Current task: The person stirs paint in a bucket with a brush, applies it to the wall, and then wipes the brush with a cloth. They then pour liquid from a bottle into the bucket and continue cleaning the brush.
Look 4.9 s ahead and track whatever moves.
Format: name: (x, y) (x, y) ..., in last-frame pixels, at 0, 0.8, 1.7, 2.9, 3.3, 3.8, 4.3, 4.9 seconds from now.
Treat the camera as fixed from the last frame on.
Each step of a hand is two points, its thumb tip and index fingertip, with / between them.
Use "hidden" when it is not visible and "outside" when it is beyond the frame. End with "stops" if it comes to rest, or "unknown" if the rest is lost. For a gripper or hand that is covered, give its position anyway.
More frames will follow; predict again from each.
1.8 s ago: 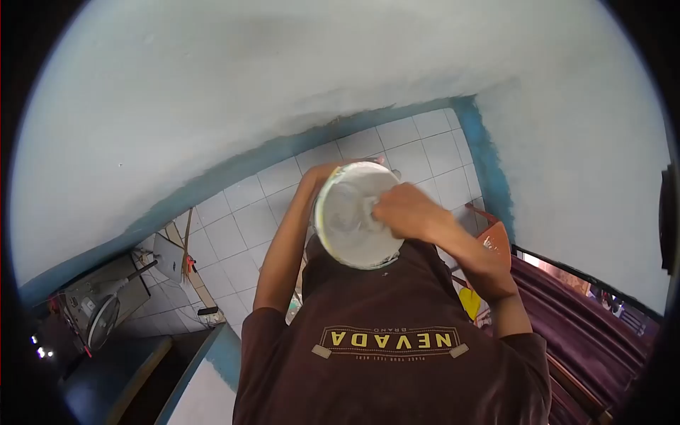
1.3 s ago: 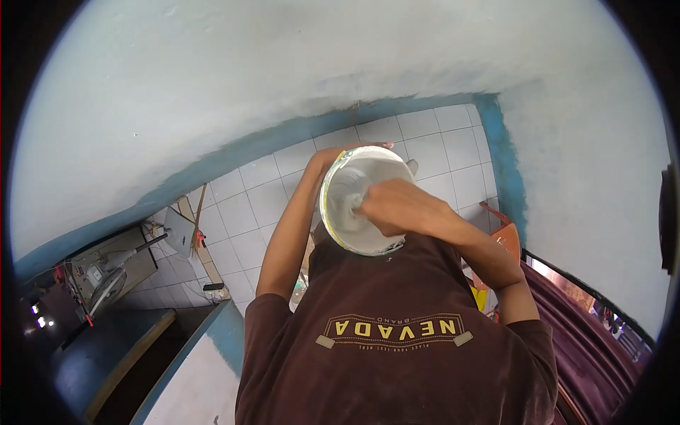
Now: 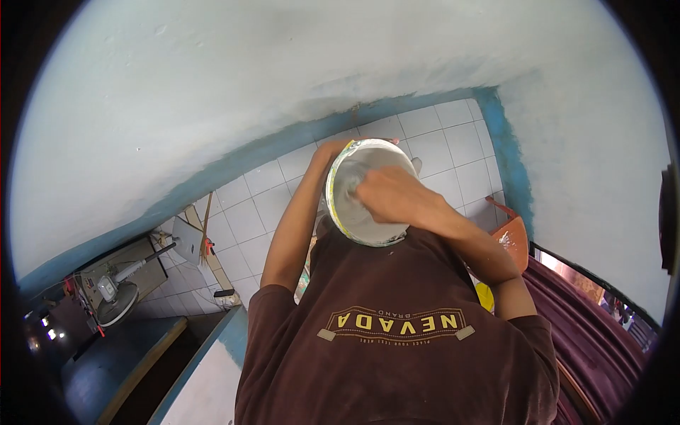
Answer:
white paint bucket: (371, 192) (369, 195) (375, 186) (366, 183) (365, 177) (367, 176) (365, 175) (365, 170)
wide paintbrush: (354, 191) (355, 205) (423, 181) (405, 41) (389, 94) (396, 47) (407, 37) (399, 58)
left hand: (384, 138)/(385, 158) (382, 134)/(382, 157) (385, 134)/(386, 156) (349, 119)/(360, 143) (357, 120)/(365, 139) (364, 120)/(372, 137) (355, 115)/(366, 138) (361, 119)/(369, 138)
right hand: (379, 203)/(374, 202) (381, 213)/(373, 211) (453, 200)/(441, 191) (413, 60)/(410, 72) (389, 96)/(388, 109) (400, 61)/(396, 71) (412, 52)/(403, 68) (395, 66)/(387, 79)

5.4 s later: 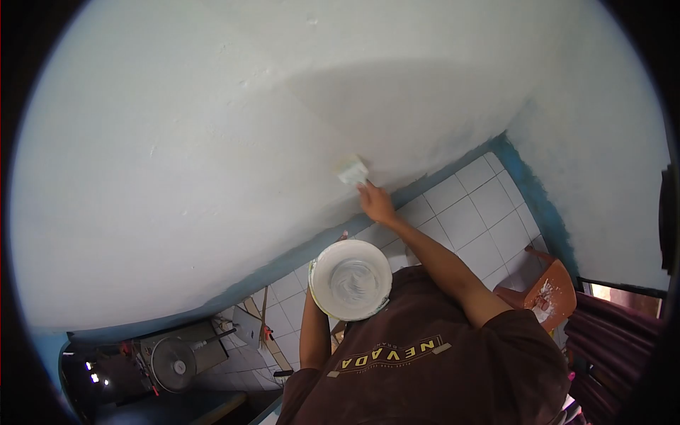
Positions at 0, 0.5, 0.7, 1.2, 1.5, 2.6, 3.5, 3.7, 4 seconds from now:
white paint bucket: (351, 279) (351, 284) (354, 284) (349, 285) (348, 288) (337, 305) (340, 302) stops
wide paintbrush: (354, 172) (354, 171) (350, 171) (361, 182) (349, 162) (371, 190) (377, 194) (347, 178) (334, 165)
left hand: (337, 235)/(351, 251) (325, 242)/(341, 251) (338, 241)/(353, 249) (334, 240)/(345, 255) (338, 245)/(348, 257) (318, 273)/(332, 271) (322, 269)/(335, 267) (318, 267)/(330, 264) (326, 266)/(338, 266)
right hand: (358, 187)/(361, 185) (358, 186)/(358, 205) (358, 185)/(360, 195) (362, 190)/(365, 206) (353, 179)/(355, 186) (373, 195)/(375, 209) (374, 194)/(380, 206) (349, 181)/(355, 200) (339, 182)/(347, 191)

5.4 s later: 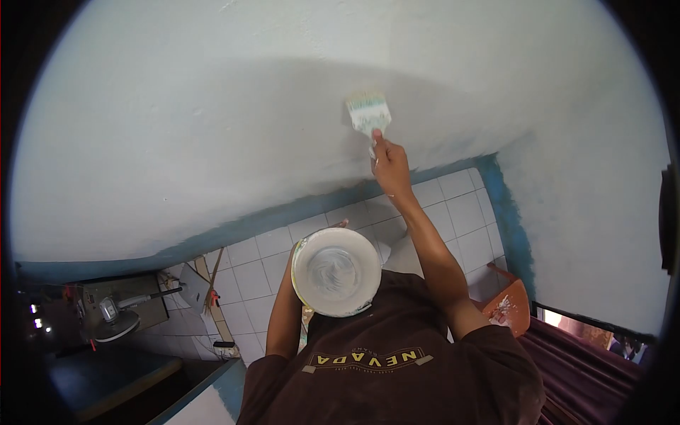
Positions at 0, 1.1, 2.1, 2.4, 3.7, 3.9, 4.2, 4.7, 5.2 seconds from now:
wide paintbrush: (370, 115) (359, 69) (364, 143) (359, 104) (362, 130) (376, 150) (375, 43) (364, 142) (349, 113)
right hand: (374, 134)/(376, 162) (363, 89)/(366, 112) (369, 149)/(367, 166) (362, 104)/(364, 125) (364, 142)/(365, 157) (379, 152)/(374, 163) (382, 74)/(374, 97) (364, 148)/(361, 162) (353, 130)/(355, 140)

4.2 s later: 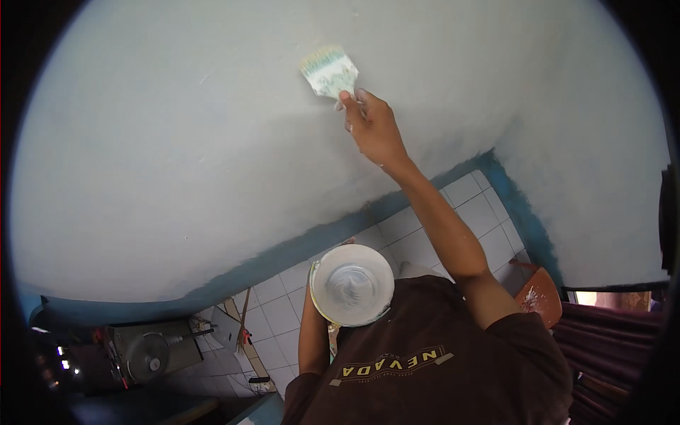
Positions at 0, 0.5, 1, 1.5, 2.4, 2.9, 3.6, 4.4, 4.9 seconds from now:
wide paintbrush: (331, 75) (357, 162) (336, 139) (311, 85) (320, 141) (271, 70) (289, 85) (301, 105) (352, 140)
left hand: (341, 248)/(354, 246) (339, 244)/(350, 243) (340, 239)/(352, 240) (342, 233)/(355, 236) (345, 248)/(356, 252) (340, 242)/(352, 247) (343, 241)/(355, 242) (344, 244)/(357, 240) (341, 247)/(351, 241)
right hand: (342, 99)/(343, 119) (358, 168)/(358, 181) (341, 152)/(347, 162) (323, 111)/(328, 137) (326, 152)/(334, 166) (285, 89)/(297, 120) (310, 103)/(322, 137) (316, 124)/(327, 152) (367, 158)/(364, 167)

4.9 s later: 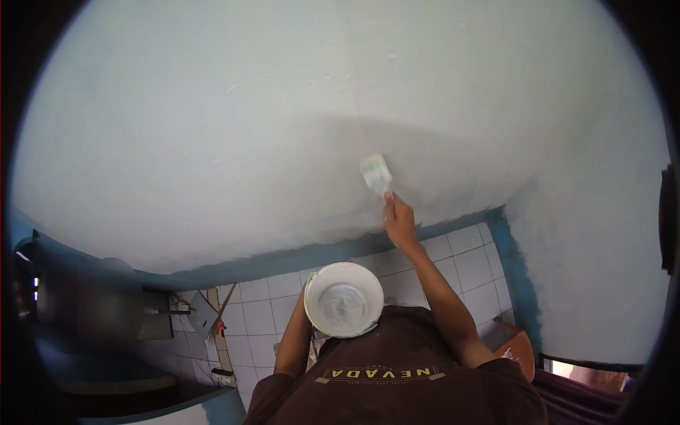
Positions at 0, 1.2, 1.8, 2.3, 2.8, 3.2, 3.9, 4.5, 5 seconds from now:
wide paintbrush: (377, 175) (369, 166) (366, 149) (354, 122) (371, 154) (379, 215) (382, 211) (359, 159) (357, 135)
right hand: (387, 196)/(382, 203) (376, 194)/(383, 187) (371, 175)/(380, 173) (364, 160)/(374, 161) (382, 178)/(391, 180) (379, 217)/(383, 223) (382, 213)/(377, 227) (362, 176)/(367, 199) (367, 142)/(368, 168)

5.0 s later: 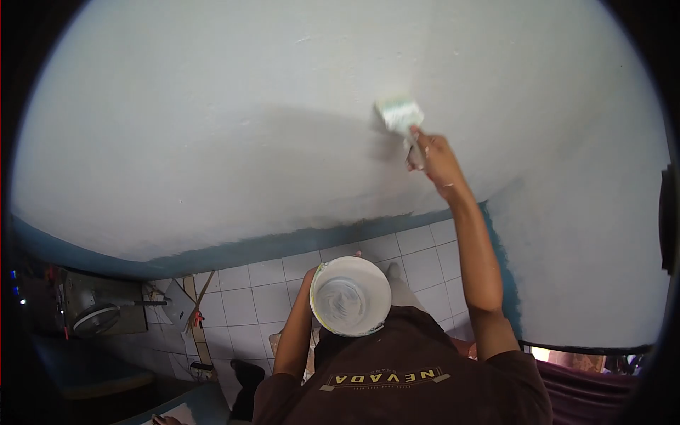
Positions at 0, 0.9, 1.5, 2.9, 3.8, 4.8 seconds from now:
white paint bucket: (350, 296) (353, 295) (346, 303) (356, 294) (351, 301) (373, 289)
wide paintbrush: (402, 116) (420, 144) (394, 203) (402, 194) (391, 197) (372, 281)
left hand: (349, 264)/(360, 269) (348, 261)/(357, 260) (339, 273)/(346, 267) (350, 259)/(355, 253) (350, 263)/(357, 264) (390, 256)/(396, 260)
right hand: (413, 125)/(409, 152) (426, 161)/(422, 182) (394, 209)/(394, 220) (407, 201)/(403, 211) (394, 201)/(390, 214) (391, 293)/(384, 285)

